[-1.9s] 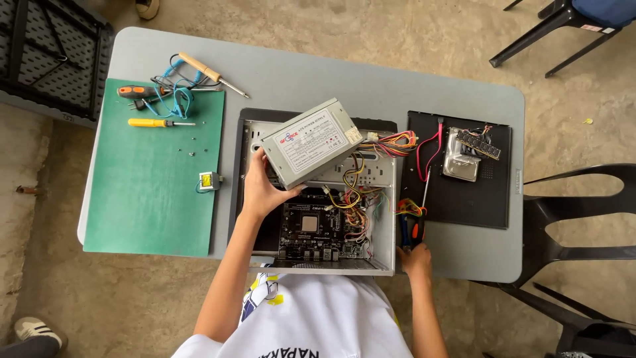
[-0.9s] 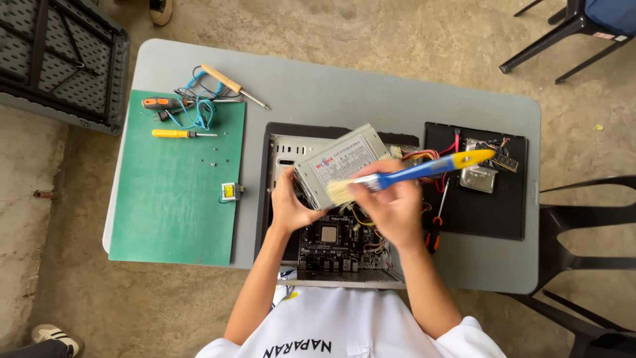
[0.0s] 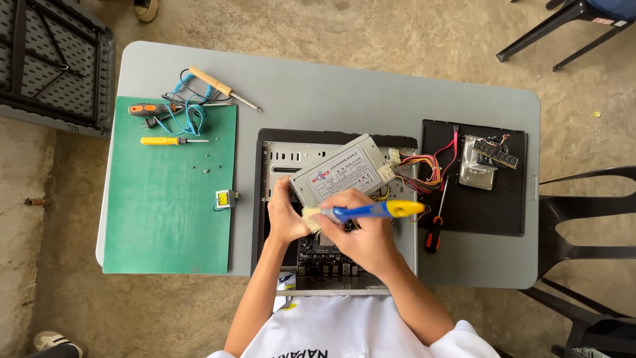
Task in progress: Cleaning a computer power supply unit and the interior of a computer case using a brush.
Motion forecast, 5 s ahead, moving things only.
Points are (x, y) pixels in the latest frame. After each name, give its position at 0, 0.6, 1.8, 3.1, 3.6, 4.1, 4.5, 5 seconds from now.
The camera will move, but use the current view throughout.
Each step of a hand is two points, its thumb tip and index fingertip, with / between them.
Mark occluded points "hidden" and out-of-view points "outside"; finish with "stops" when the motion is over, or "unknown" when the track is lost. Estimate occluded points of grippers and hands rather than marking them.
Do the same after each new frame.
blue and yellow brush: (363, 212) (422, 199) (412, 146) (430, 183) (440, 175) (395, 194) (427, 227) (427, 173)
right hand: (318, 216)/(321, 208) (362, 188)/(373, 184) (395, 130)/(392, 128) (386, 160)/(387, 162) (401, 168)/(404, 167) (361, 189)/(358, 191) (374, 199)/(377, 199) (418, 157)/(421, 160)

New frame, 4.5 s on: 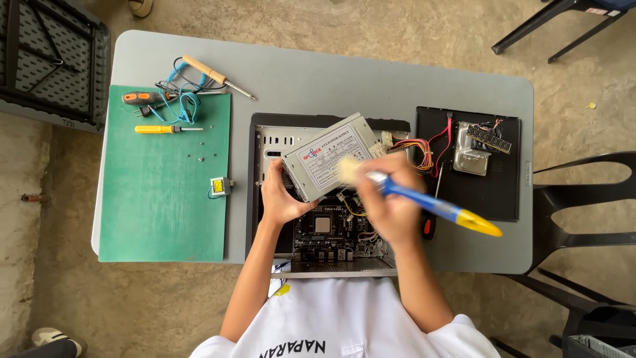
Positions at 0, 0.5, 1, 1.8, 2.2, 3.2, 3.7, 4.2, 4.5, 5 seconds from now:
blue and yellow brush: (414, 197) (415, 145) (398, 150) (394, 144) (373, 165) (383, 157) (392, 159) (412, 164) (368, 229) (413, 194)
right hand: (362, 171)/(366, 170) (406, 131)/(409, 134) (361, 146)/(364, 145) (377, 128)/(375, 126) (345, 155)/(346, 154) (365, 139)/(363, 133) (369, 144)/(384, 132) (408, 141)/(421, 110) (342, 216)/(349, 199) (398, 169)/(409, 166)

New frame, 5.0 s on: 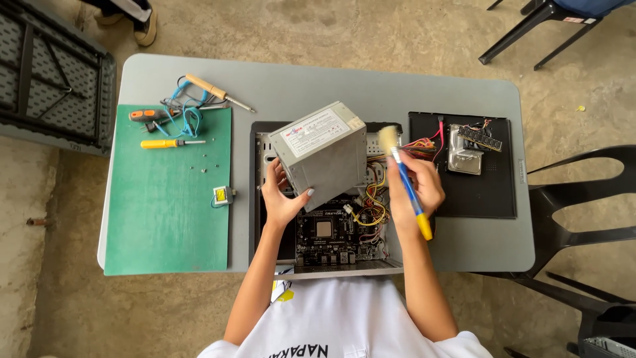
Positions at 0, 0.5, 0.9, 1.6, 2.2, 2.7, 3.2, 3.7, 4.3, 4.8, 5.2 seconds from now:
blue and yellow brush: (406, 182) (334, 227) (388, 192) (342, 220) (347, 221) (393, 199) (336, 242) (398, 206) (403, 206) (362, 223) (352, 216)
right hand: (391, 159)/(400, 155) (310, 211)/(310, 208) (368, 173)/(372, 171) (318, 205)/(321, 201) (327, 208)/(326, 203) (376, 179)/(380, 176) (313, 231)/(313, 227) (382, 188)/(385, 186) (389, 186)/(393, 186) (338, 211)/(336, 205) (338, 203)/(339, 201)

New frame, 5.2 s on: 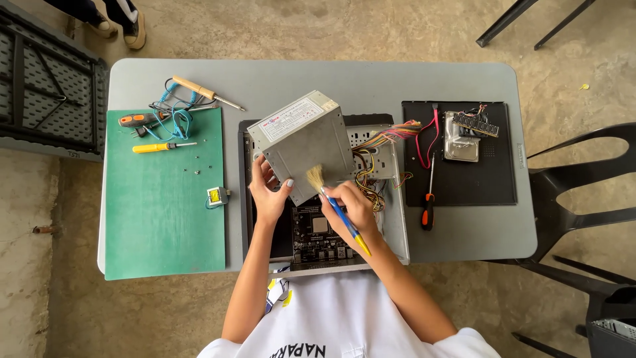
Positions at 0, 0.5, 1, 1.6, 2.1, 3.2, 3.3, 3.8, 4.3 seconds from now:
blue and yellow brush: (340, 212) (383, 169) (397, 188) (343, 208) (331, 206) (369, 220) (372, 220) (354, 215) (380, 189)
right hand: (326, 199)/(326, 197) (358, 151)/(366, 148) (369, 168)/(375, 170) (328, 200)/(334, 203) (310, 189)/(318, 197) (342, 206)/(345, 207) (342, 203)/(345, 201) (336, 205)/(335, 201) (349, 169)/(351, 162)

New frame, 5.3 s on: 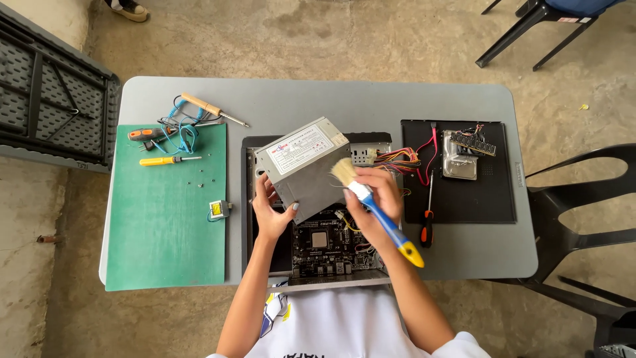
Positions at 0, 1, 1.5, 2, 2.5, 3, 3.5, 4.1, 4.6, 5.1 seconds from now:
blue and yellow brush: (378, 212) (348, 215) (355, 217) (375, 203) (383, 198) (387, 223) (381, 218) (367, 227) (370, 220) (371, 217)
right hand: (349, 188)/(355, 181) (335, 211)/(335, 210) (332, 213)/(337, 212) (353, 181)/(352, 183) (353, 172)/(355, 172) (352, 199)/(353, 198) (355, 191)/(357, 182) (349, 207)/(346, 197) (346, 194)/(347, 186) (345, 191)/(346, 179)

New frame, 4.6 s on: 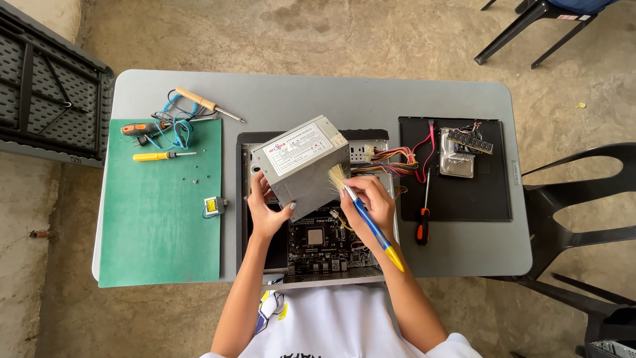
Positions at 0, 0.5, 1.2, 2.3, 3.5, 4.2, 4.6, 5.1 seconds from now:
gray power supply unit: (302, 166) (302, 166) (302, 165) (303, 167) (306, 164) (308, 172) (318, 169) (323, 165)
blue and yellow brush: (367, 218) (368, 215) (361, 218) (372, 205) (362, 223) (396, 230) (382, 202) (343, 181)
left hand: (298, 204)/(270, 169) (298, 204)/(269, 168) (296, 201)/(268, 166) (299, 204)/(271, 169) (299, 202)/(272, 167) (304, 216)/(256, 180) (325, 208)/(275, 183) (331, 207)/(282, 185)
right hand: (343, 191)/(344, 183) (341, 189)/(343, 177) (336, 198)/(339, 194) (347, 184)/(346, 183) (343, 217)/(342, 229) (379, 215)/(368, 219) (348, 200)/(376, 162) (315, 181)/(332, 153)

